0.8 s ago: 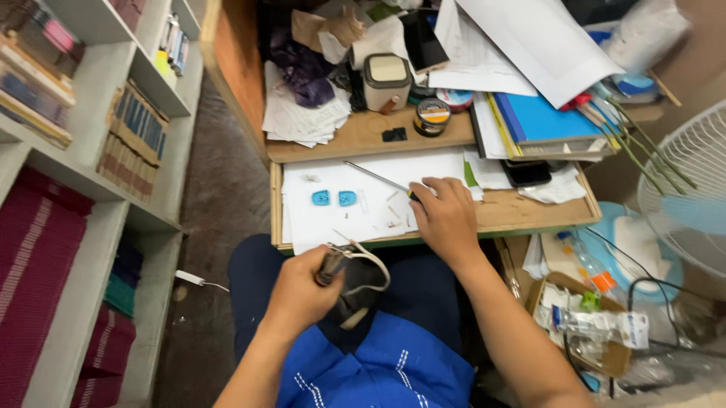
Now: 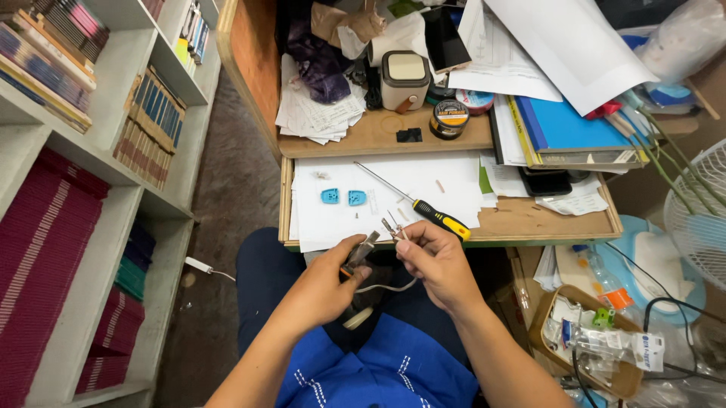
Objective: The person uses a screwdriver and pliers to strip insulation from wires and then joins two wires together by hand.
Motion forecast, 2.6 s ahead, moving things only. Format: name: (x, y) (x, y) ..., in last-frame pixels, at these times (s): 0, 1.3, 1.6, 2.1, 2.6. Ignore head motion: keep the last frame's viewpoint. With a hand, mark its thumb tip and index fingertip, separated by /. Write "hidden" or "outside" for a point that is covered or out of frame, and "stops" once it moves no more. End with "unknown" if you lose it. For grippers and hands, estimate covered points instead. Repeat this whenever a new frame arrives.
black and orange utility knife: (357, 256) (461, 173) (466, 199) stops
white cable with stripped wire ends: (399, 288) (471, 273) (460, 271) (371, 306) (350, 323)
left hand: (366, 271)/(367, 236) (484, 199)/(466, 181) (464, 197)/(469, 183) (362, 234)/(367, 219) (329, 251)/(335, 247)
right hand: (397, 243)/(398, 242) (494, 219)/(494, 217) (495, 225)/(491, 214) (386, 254)/(379, 255) (357, 272)/(349, 274)

